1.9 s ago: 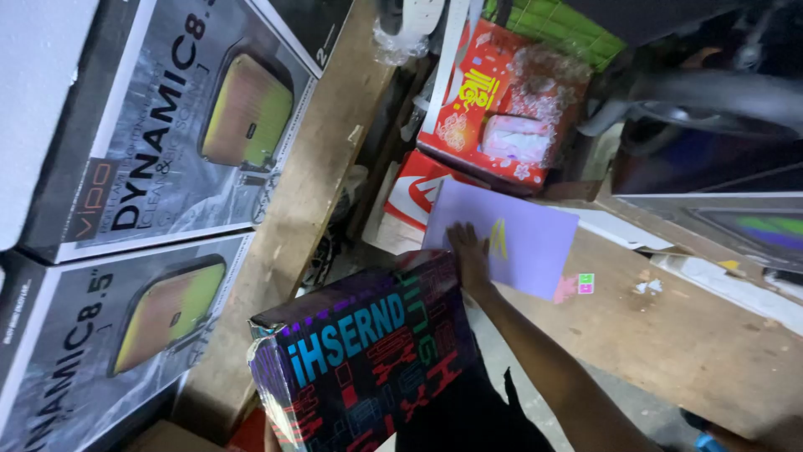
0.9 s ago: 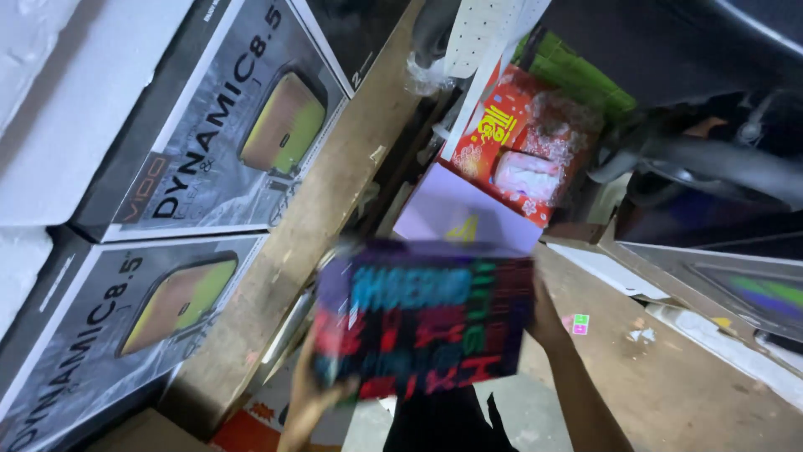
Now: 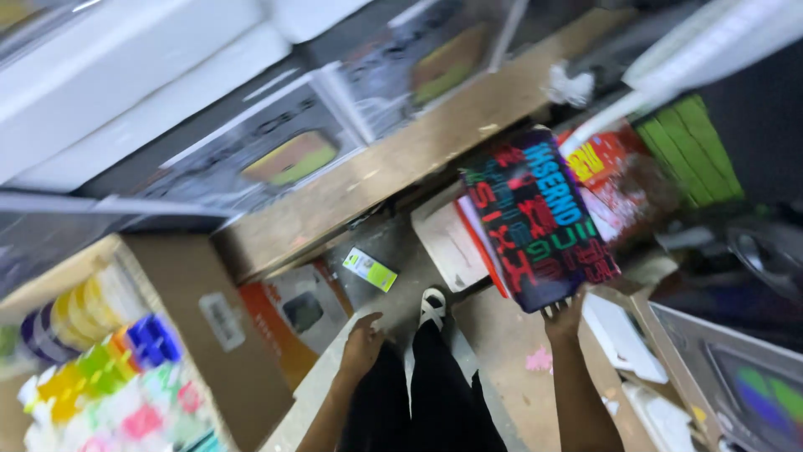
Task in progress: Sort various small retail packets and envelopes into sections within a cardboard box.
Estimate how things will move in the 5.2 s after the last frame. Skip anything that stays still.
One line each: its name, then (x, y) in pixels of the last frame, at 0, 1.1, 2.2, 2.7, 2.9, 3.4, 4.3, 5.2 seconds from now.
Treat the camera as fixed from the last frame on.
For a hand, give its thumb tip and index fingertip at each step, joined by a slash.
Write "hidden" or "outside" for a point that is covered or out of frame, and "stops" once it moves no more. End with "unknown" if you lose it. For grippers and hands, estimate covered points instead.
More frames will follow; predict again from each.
black IHSERND box with colorful lettering: (540, 220) (678, 332) stops
left hand: (386, 329)/(382, 310) (372, 311)/(380, 296) (298, 214)/(301, 215) (295, 206)/(296, 205) (311, 193)/(295, 190) (320, 202)/(304, 212) (353, 200)/(341, 180) (376, 255)/(372, 233)
right hand: (588, 288)/(567, 283) (471, 254)/(475, 236) (433, 309)/(436, 277) (428, 312)/(430, 281) (426, 309)/(431, 280) (427, 231)/(431, 212) (414, 217)/(422, 194) (390, 280)/(394, 242)

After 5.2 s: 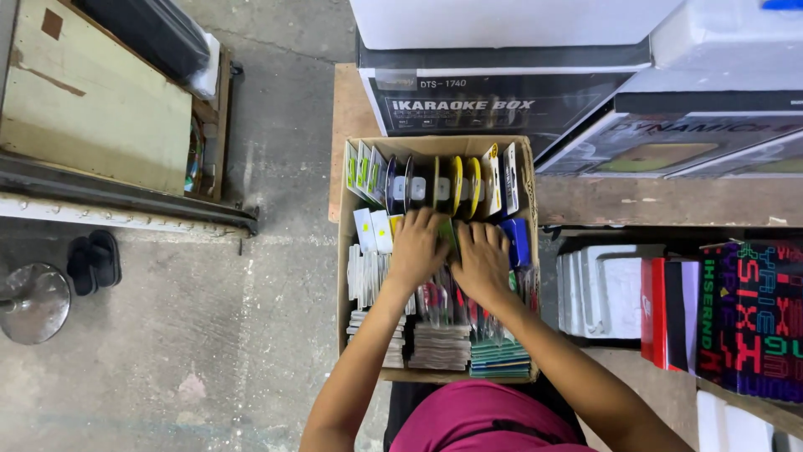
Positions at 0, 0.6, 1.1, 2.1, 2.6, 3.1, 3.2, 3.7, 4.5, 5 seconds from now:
yellow and white fast charger pack: (493, 180) (493, 180) (489, 171) (549, 153) (589, 169) (428, 163) (425, 169) (385, 164) (380, 168) (380, 168)
left hand: (448, 235)/(445, 213) (449, 226)/(449, 212) (413, 201)/(404, 180) (414, 192)/(399, 181) (407, 176)/(400, 187) (385, 191)/(388, 179) (379, 193)/(381, 178) (378, 177)/(377, 160) (439, 172)/(429, 152) (443, 185)/(423, 189)
right hand: (456, 261)/(462, 223) (458, 245)/(464, 214) (493, 175)/(502, 159) (594, 169)/(607, 113) (644, 189)/(670, 135) (465, 169)/(472, 121) (453, 170)/(456, 123) (388, 176)/(394, 137) (471, 165)/(483, 149) (456, 183)/(481, 154)

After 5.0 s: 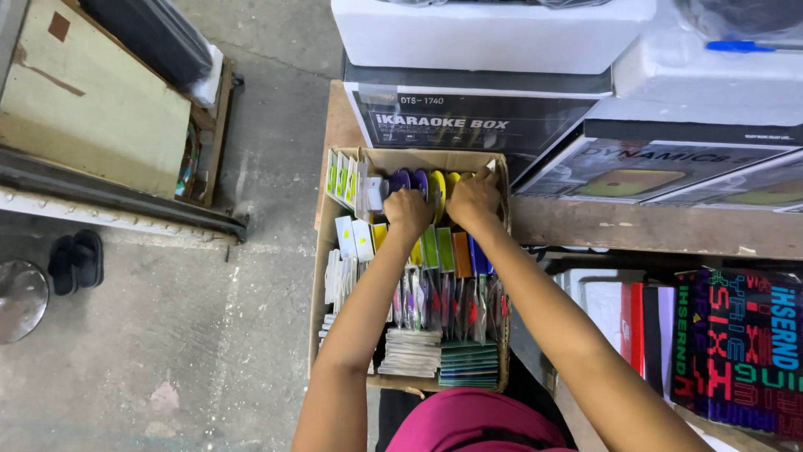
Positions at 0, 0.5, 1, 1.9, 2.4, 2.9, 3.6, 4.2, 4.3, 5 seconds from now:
blue and white charger pack: (492, 167) (491, 177) (490, 184) (502, 171) (420, 175) (399, 175) stops
left hand: (434, 200)/(414, 203) (421, 197)/(408, 207) (428, 192)/(412, 186) (424, 209)/(419, 195) (384, 206)/(382, 189) (383, 203)/(383, 185) (451, 191)/(436, 169) (435, 191)/(425, 185) (434, 195)/(427, 193) (435, 192)/(426, 206)
right hand: (446, 198)/(472, 171) (452, 186)/(463, 178) (485, 171)/(495, 166) (518, 174)/(525, 167) (433, 175)/(437, 170) (399, 180)/(406, 174) (475, 181)/(485, 170) (458, 200)/(480, 181) (467, 200)/(479, 178) (456, 191)/(485, 175)

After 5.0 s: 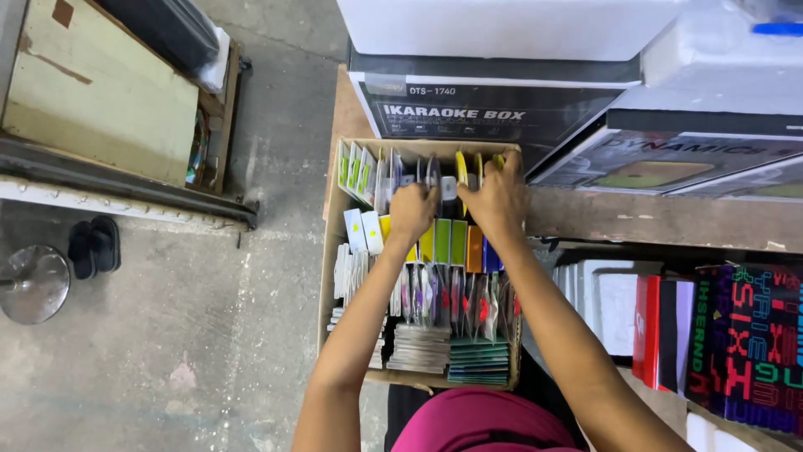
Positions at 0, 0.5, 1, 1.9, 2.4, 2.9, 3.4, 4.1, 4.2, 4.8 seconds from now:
yellow and white fast charger pack: (381, 180) (381, 180) (381, 180) (381, 180) (381, 180) (381, 180) (381, 180) (377, 154) (383, 159) (383, 153)
left hand: (437, 187)/(429, 201) (449, 188)/(430, 171) (369, 172)/(353, 137) (344, 154)/(343, 136) (357, 160)/(346, 153) (359, 159)/(348, 151) (362, 161)/(353, 160) (378, 174)/(376, 185) (380, 176)/(375, 187) (391, 175)/(390, 177)
right hand: (459, 187)/(488, 170) (462, 179)/(486, 166) (474, 189)/(485, 167) (480, 191)/(489, 179) stops

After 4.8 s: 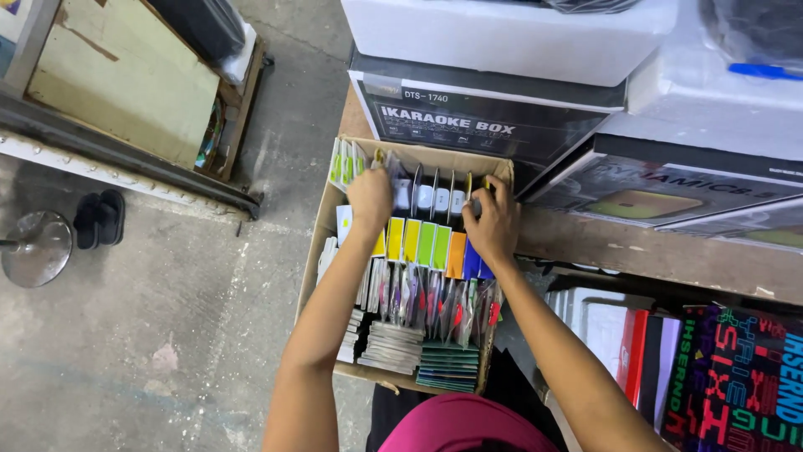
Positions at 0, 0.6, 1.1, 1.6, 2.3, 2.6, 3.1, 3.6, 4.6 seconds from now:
left hand: (385, 182)/(384, 184) (414, 187)/(406, 185) (403, 182)/(407, 159) (417, 186)/(407, 184) (433, 190)/(429, 172) (466, 201)/(457, 197) (448, 200)/(444, 185) (341, 231)/(332, 212) (369, 274)/(350, 257)
right hand: (468, 203)/(476, 200) (469, 203)/(475, 200) (467, 203)/(476, 200) (467, 202)/(475, 199) (475, 205)/(475, 194) (483, 201)/(486, 180) (474, 206)/(482, 175) (462, 209)/(465, 186) (356, 252)/(345, 221)

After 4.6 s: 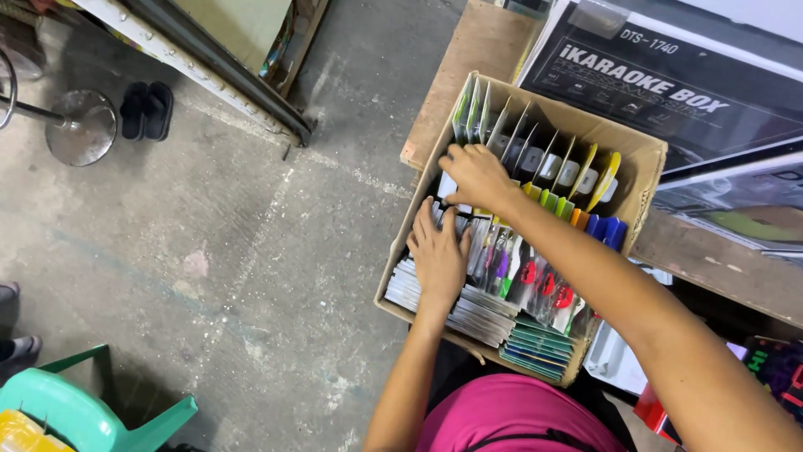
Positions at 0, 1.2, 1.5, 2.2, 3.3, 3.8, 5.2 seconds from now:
small yellow box: (485, 194) (485, 194) (485, 194) (467, 191) (477, 182) stops
small yellow box: (504, 202) (504, 202) (504, 202) (504, 202) (504, 202) (488, 188) (490, 184)
small yellow box: (532, 192) (532, 192) (532, 192) (532, 192) (532, 192) (532, 192) (511, 193)
left hand: (469, 230)/(451, 208) (469, 231)/(452, 214) (470, 227)/(455, 205) (473, 223)/(450, 197) (470, 225)/(473, 196) (469, 232)/(486, 205) (508, 230)/(505, 207)
right hand: (450, 204)/(444, 168) (458, 201)/(452, 162) (459, 192)/(454, 172) (467, 187)/(471, 172) (490, 193)/(495, 173) (500, 181)/(491, 159) (538, 212)/(532, 191)

